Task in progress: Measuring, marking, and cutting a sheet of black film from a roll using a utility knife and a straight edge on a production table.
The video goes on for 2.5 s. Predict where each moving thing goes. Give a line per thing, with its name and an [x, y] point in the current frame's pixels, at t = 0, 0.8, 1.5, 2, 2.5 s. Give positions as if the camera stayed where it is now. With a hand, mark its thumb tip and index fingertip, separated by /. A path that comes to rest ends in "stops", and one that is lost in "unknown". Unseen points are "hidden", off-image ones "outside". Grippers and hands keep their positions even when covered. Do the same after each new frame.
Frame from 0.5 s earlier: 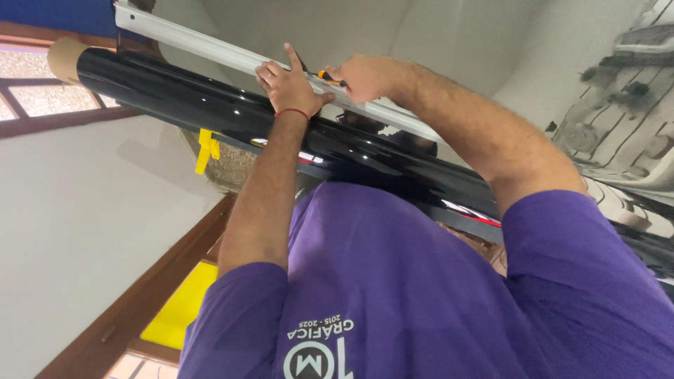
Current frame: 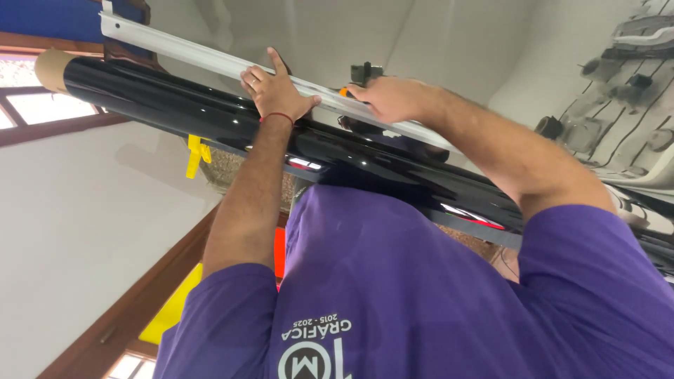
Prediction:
orange and black utility knife: [353, 93] [440, 122] [497, 129] [500, 126] [500, 138]
long white straight edge: [276, 83] [283, 87] [318, 96] [329, 97] [326, 97]
left hand: [321, 100]/[269, 49] [316, 99]/[261, 47] [316, 99]/[263, 44] [323, 89]/[299, 43] [357, 98]/[371, 74]
right hand: [370, 102]/[346, 88] [472, 144]/[436, 116] [488, 151]/[510, 127] [500, 141]/[517, 123] [501, 146]/[516, 134]

